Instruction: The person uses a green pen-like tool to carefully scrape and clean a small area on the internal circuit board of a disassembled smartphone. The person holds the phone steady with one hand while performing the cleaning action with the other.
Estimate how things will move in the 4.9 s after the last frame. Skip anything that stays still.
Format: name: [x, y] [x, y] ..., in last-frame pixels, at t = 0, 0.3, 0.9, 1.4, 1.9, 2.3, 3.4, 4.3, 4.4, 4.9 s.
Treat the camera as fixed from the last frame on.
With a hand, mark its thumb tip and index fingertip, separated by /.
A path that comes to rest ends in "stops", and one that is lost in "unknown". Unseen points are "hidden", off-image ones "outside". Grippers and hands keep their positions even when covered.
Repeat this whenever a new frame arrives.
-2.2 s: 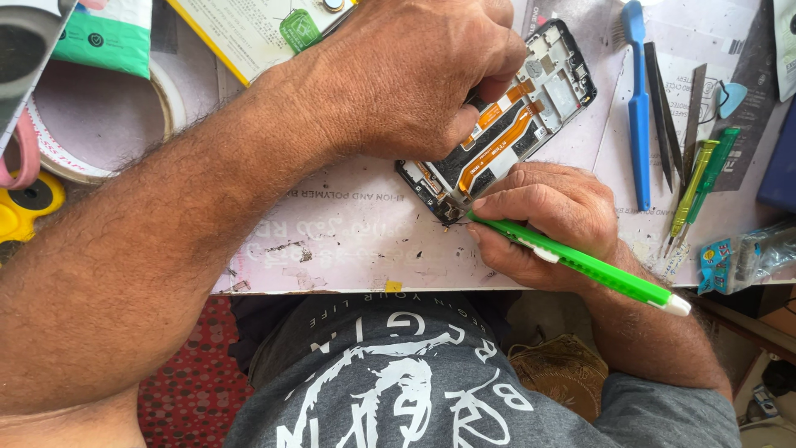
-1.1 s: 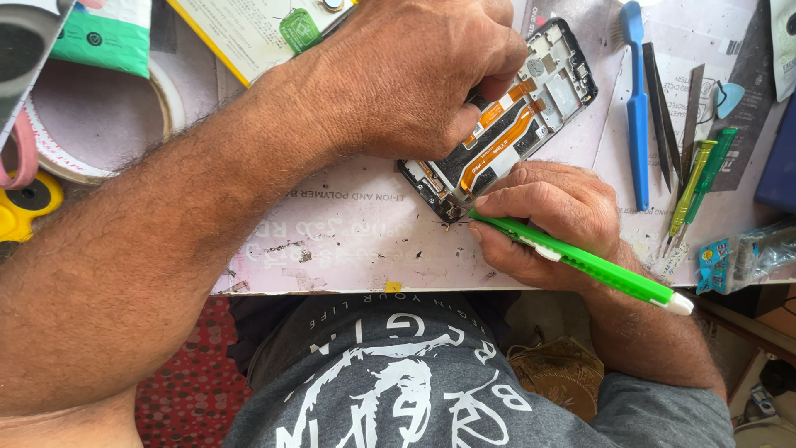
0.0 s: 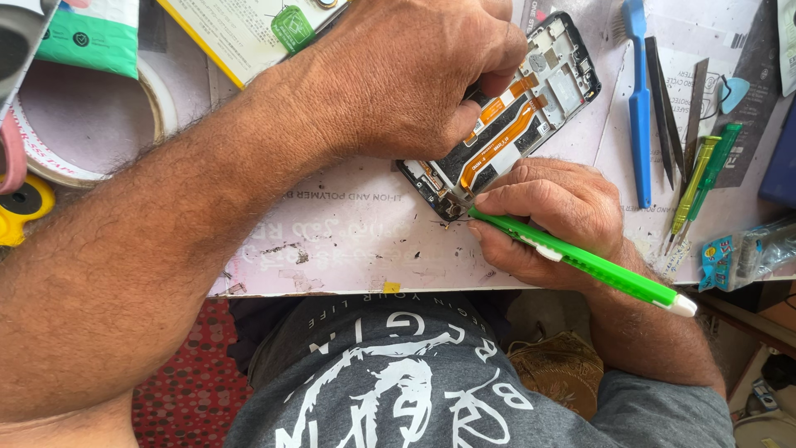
left hand: [474, 102]/[485, 83] [478, 108]/[481, 83] [467, 103]/[489, 76] [465, 99]/[492, 75] stops

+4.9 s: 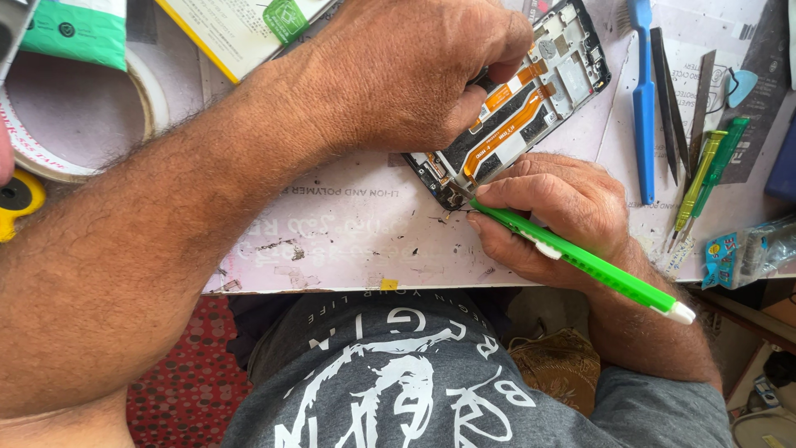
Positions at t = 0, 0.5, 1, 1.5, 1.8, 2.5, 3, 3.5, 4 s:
green pen-like scraper tool: [577, 256] [577, 257] [578, 256] [576, 256] [578, 249] [591, 258] [584, 248] [582, 245] [583, 238]
left hand: [472, 89]/[500, 63] [475, 88]/[502, 60] [475, 87]/[502, 62] [475, 90]/[501, 65] [483, 86]/[503, 66] [492, 92]/[511, 63] [496, 93]/[508, 60] [492, 91]/[516, 61] [497, 107]/[511, 60]
right hand: [471, 216]/[490, 194] [473, 218]/[492, 194] [471, 216]/[491, 193] [470, 214]/[491, 191] [473, 210]/[494, 186] [490, 208]/[510, 193] [481, 201]/[500, 187] stops

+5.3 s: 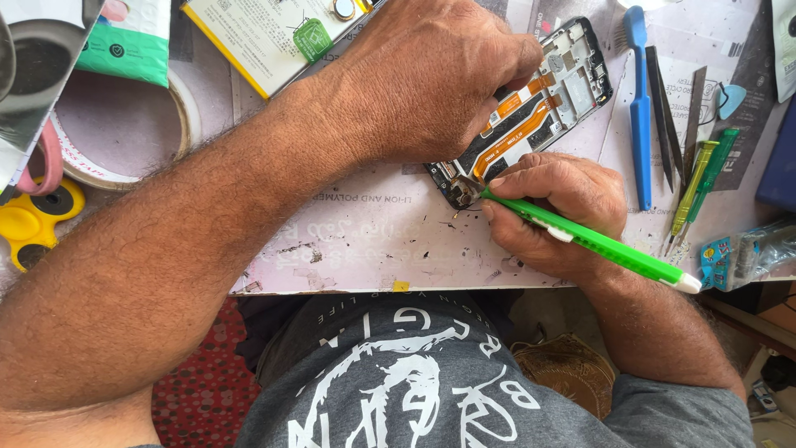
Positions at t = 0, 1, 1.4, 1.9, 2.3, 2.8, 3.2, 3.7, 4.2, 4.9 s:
green pen-like scraper tool: [582, 236] [583, 241] [582, 244] [582, 246] [581, 248] [582, 250] [577, 258] [576, 258] [576, 259] [574, 265]
left hand: [501, 114]/[510, 75] [497, 112]/[508, 77] [502, 117]/[512, 78] [485, 95]/[514, 74] [486, 92]/[517, 70] [484, 94]/[513, 72] [488, 97]/[514, 72] stops
right hand: [485, 204]/[505, 187] [487, 206]/[505, 188] [483, 208]/[502, 189] [483, 210]/[500, 191] [481, 211]/[501, 192] [481, 213]/[500, 194] [482, 213]/[499, 195] stops

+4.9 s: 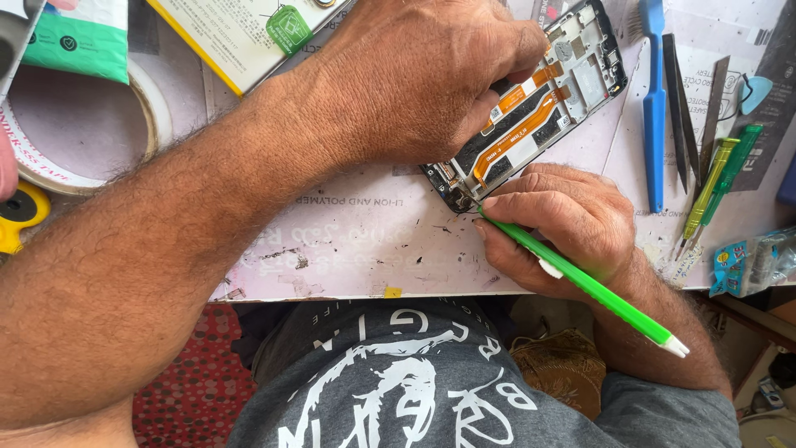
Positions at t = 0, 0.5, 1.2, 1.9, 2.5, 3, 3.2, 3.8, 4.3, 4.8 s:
green pen-like scraper tool: [577, 276] [580, 274] [581, 274] [577, 275] [584, 263] [591, 255] [598, 268] [629, 233] [662, 258] [600, 262]
left hand: [489, 94]/[520, 64] [497, 99]/[519, 67] [494, 95]/[520, 67] [498, 95]/[515, 68] [498, 95]/[512, 72] [509, 90]/[518, 66] [494, 85]/[524, 63] [509, 91]/[517, 72] [491, 91]/[514, 67] [505, 82]/[511, 67]
right hand: [480, 219]/[496, 205] [482, 219]/[498, 203] [480, 220]/[499, 203] [478, 218]/[497, 202] [488, 204]/[510, 190] [492, 200]/[514, 186] [496, 214]/[520, 200] [509, 188]/[527, 171] [538, 196]/[548, 185] [508, 214]/[529, 204]

